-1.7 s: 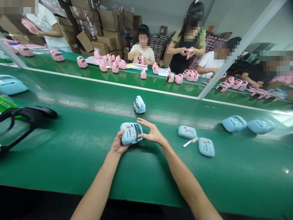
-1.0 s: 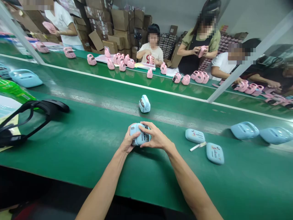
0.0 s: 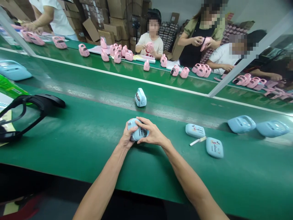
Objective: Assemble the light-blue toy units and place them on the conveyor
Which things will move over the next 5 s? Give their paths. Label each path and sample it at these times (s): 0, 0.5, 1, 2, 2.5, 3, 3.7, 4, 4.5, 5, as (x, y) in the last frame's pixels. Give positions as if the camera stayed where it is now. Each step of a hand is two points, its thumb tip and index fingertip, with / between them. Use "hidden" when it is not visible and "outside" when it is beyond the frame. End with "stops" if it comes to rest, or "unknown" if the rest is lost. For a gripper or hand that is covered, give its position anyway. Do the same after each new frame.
light-blue toy speaker with handle: (138, 129) (136, 130) (131, 124) (132, 129) (132, 128) (131, 127) (128, 127) (132, 123) (131, 124) (137, 128)
left hand: (137, 127)/(134, 121) (137, 128)/(132, 120) (130, 129)/(123, 118) (117, 121)/(125, 123) (115, 124)/(124, 123) (114, 124)/(123, 122) (122, 125)/(126, 122) (122, 120)/(130, 118) (127, 121)/(128, 117) (135, 122)/(138, 121)
right hand: (136, 146)/(133, 121) (135, 148)/(132, 121) (140, 125)/(146, 116) (136, 138)/(137, 123) (148, 118)/(137, 123) unknown

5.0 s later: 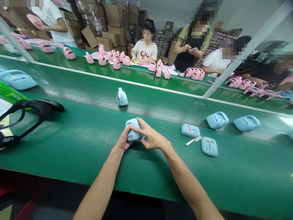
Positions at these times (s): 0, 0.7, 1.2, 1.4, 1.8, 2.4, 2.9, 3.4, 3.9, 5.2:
light-blue toy speaker with handle: (135, 130) (137, 133) (138, 129) (139, 129) (139, 131) (137, 129) (138, 130) (136, 129) (136, 130) (135, 121)
left hand: (132, 124)/(136, 123) (136, 126)/(140, 125) (134, 120)/(141, 122) (136, 118)/(142, 122) (138, 122)/(142, 124) (136, 121)/(140, 121) (137, 123)/(140, 121) (136, 123)/(139, 121) (138, 125)/(140, 121) (130, 128)/(128, 115)
right hand: (140, 142)/(130, 127) (141, 146)/(134, 130) (149, 128)/(143, 118) (144, 136)/(138, 121) (144, 140)/(134, 123) (142, 140)/(135, 120) (138, 145)/(136, 121) (137, 144)/(137, 118) (138, 144)/(136, 120) (139, 129)/(141, 120)

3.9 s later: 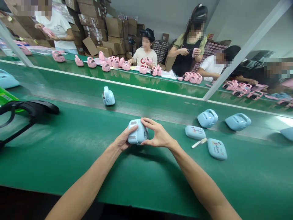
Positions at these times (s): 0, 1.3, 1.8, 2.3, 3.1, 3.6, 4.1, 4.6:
light-blue toy speaker with handle: (138, 132) (137, 122) (134, 130) (134, 128) (134, 128) (135, 128) (123, 127) (136, 120)
left hand: (139, 126)/(141, 122) (132, 129)/(129, 116) (120, 118)/(129, 124) (119, 119)/(127, 122) (119, 120)/(129, 122) (119, 120)/(127, 122) (113, 120)/(122, 121) (140, 131)/(131, 114)
right hand: (140, 147)/(138, 121) (141, 130)/(142, 121) (135, 141)/(140, 123) (148, 118)/(138, 123) unknown

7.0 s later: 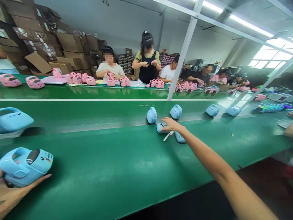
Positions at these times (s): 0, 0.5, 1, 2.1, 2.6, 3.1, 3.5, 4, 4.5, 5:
light-blue toy speaker with handle: (152, 116) (141, 124) (125, 136) (94, 140) (96, 140) (95, 141) (95, 143) (94, 144) (100, 145) (106, 142)
light-blue Mickey cover plate: (163, 127) (163, 127) (163, 127) (136, 130) (136, 130) (136, 129) (123, 129) (107, 141) (114, 143) (109, 142)
right hand: (162, 129)/(160, 121) (147, 117)/(148, 112) (135, 121)/(134, 117) (138, 139)/(137, 126) (139, 137)/(136, 126) (139, 137)/(136, 126) (120, 134)/(123, 129) (107, 151)/(109, 131) (114, 161)/(107, 134) (116, 151)/(109, 130)

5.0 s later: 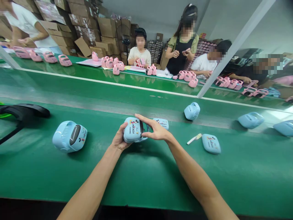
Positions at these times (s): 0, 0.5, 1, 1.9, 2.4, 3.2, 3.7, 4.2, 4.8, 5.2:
light-blue toy speaker with handle: (136, 130) (131, 132) (125, 133) (122, 135) (116, 129) (122, 138) (115, 137) (139, 100) (126, 103) (126, 103)
light-blue toy speaker with handle: (192, 111) (192, 111) (192, 111) (192, 111) (192, 111) (192, 111) (192, 111) (192, 111) (168, 112) (111, 141)
light-blue Mickey cover plate: (133, 128) (136, 131) (136, 132) (135, 133) (128, 126) (130, 139) (128, 135) (140, 105) hidden hidden
left hand: (129, 123)/(134, 121) (133, 124)/(135, 122) (134, 127)/(132, 122) (135, 127)/(133, 122) (128, 128)/(121, 118) (116, 121)/(126, 125) unknown
right hand: (138, 139)/(133, 116) (135, 146)/(130, 122) (136, 147)/(131, 121) (134, 148)/(130, 123) (135, 128)/(137, 118) (146, 120)/(136, 123) (136, 116)/(134, 121) (144, 101)/(144, 103) (175, 108)/(175, 103) (141, 115)/(142, 112)

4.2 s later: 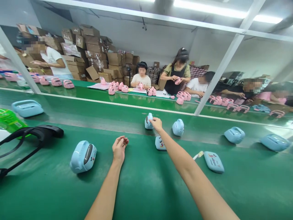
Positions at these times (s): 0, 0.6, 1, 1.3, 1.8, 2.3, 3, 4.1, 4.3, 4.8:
light-blue toy speaker with handle: (149, 122) (140, 125) stops
light-blue toy speaker with handle: (178, 127) (171, 132) (128, 160) (131, 148) (133, 145) (132, 149) (139, 149) (143, 150) stops
light-blue Mickey cover plate: (160, 143) (160, 143) (160, 143) (160, 143) (163, 142) (139, 143) (143, 147) (144, 149) stops
left hand: (124, 138)/(124, 137) (128, 140)/(128, 140) (156, 170)/(146, 142) (143, 148)/(136, 136) (126, 136)/(130, 135) (136, 140)/(134, 136) (139, 142)/(138, 138) (140, 142)/(142, 139) stops
right hand: (149, 120)/(149, 122) (177, 125)/(177, 121) (147, 132)/(148, 130) (150, 134)/(149, 126) (165, 152)/(164, 140) (139, 142)/(143, 135) (141, 160)/(139, 137) (141, 166)/(137, 139) stops

